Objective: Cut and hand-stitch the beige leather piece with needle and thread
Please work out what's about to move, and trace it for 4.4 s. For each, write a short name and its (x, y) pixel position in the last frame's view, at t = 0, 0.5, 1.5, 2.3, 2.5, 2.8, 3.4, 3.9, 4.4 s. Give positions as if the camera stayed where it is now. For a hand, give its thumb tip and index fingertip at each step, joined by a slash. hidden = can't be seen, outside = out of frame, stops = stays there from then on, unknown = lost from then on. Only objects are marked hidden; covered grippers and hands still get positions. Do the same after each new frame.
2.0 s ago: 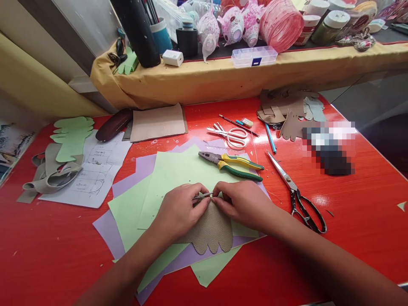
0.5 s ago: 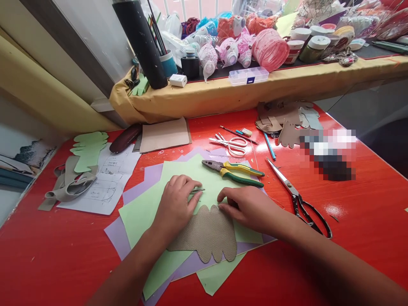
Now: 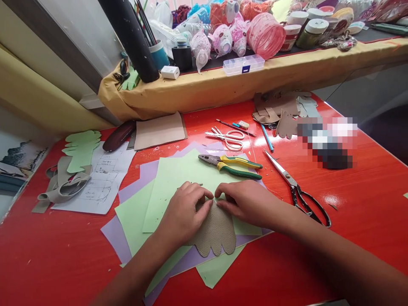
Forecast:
left hand: (209, 200)/(213, 200) (211, 200)/(213, 202) (207, 199)/(214, 203) (209, 202)/(212, 205) (209, 203)/(212, 205) (208, 205)/(212, 205) (210, 211)/(215, 204) (210, 211)/(216, 205) (212, 203)/(211, 207)
right hand: (221, 202)/(220, 200) (221, 202)/(218, 199) (219, 203)/(220, 202) (219, 204)/(219, 203) (219, 204)/(220, 204) (222, 209)/(221, 205) (222, 212)/(221, 207) (221, 211)/(222, 208) (220, 209)/(222, 206)

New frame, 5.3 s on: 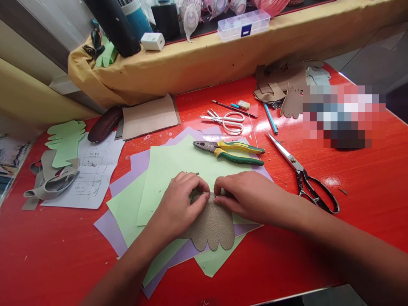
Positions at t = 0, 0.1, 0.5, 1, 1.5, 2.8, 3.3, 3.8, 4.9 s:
left hand: (206, 193)/(208, 196) (206, 192)/(208, 197) (206, 192)/(208, 196) (206, 193)/(208, 195) (206, 193)/(208, 196) (207, 194)/(208, 195) (207, 201)/(208, 196) (208, 200)/(211, 200) (204, 202)/(212, 202)

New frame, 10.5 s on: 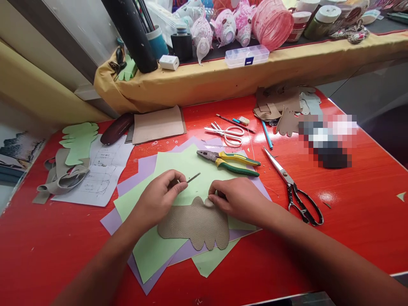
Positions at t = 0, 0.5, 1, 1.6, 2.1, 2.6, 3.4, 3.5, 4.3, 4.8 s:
beige scalloped leather piece: (198, 224) (198, 224) (201, 225) (207, 226) (207, 226) (207, 227) (209, 227) (209, 227) (205, 234) (206, 234)
yellow and green pliers: (226, 161) (226, 161) (226, 161) (226, 161) (226, 161) (226, 161) (226, 161) (226, 161) (217, 163) (238, 188)
thin metal punch rod: (190, 179) (182, 175) (194, 192) (197, 198) (198, 198) (200, 200) (208, 199) stops
left hand: (187, 182)/(184, 186) (186, 176)/(188, 175) (196, 193)/(198, 194) (203, 198)/(209, 199) (204, 199)/(210, 199) (205, 200)/(211, 200) (206, 198)/(212, 202) (205, 199)/(212, 205) (207, 200)/(213, 207) (207, 202)/(214, 206)
right hand: (213, 197)/(212, 199) (213, 197)/(212, 199) (212, 197)/(213, 198) (212, 196)/(214, 198) (212, 196)/(214, 198) (213, 196)/(214, 198) (212, 191)/(212, 193) (218, 178)/(217, 181) (226, 175)/(230, 161) (245, 211)/(243, 201)

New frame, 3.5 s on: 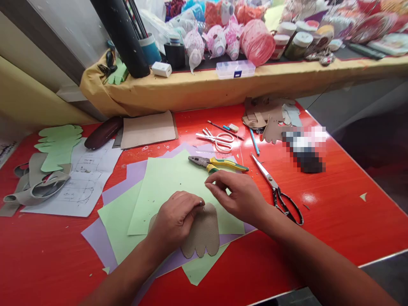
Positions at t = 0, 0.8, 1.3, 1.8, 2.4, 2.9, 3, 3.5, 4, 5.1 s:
beige scalloped leather piece: (200, 233) (197, 240) (198, 240) (198, 241) (197, 242) (197, 239) (196, 244) (197, 241) stops
yellow and green pliers: (216, 165) (209, 168) (228, 191) (210, 213) (213, 210) (219, 194) (211, 220) (211, 216) (206, 220) (216, 210)
right hand: (210, 184)/(209, 187) (217, 180)/(220, 166) (235, 215)/(232, 205) (224, 231)/(204, 196) (222, 231)/(206, 192) (226, 227)/(213, 182) (225, 236)/(209, 197) (221, 237)/(205, 199) (226, 239)/(207, 195) (228, 233)/(207, 179)

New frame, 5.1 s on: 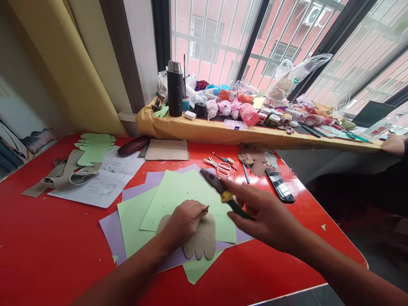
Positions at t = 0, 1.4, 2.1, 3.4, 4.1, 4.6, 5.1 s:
beige scalloped leather piece: (200, 238) (200, 233) (199, 226) stops
yellow and green pliers: (226, 195) (219, 180) (225, 181) stops
thin metal punch rod: (205, 209) (202, 203) (200, 197) (200, 189) stops
left hand: (204, 210)/(208, 214) (202, 206)/(205, 211) (201, 201)/(201, 204) (201, 205)/(200, 207) stops
right hand: (231, 211)/(222, 177) (220, 187)/(217, 178) (208, 197)/(204, 200) (206, 206)/(204, 210) (206, 202)/(204, 204) (205, 204)/(202, 207) (206, 206)/(205, 211)

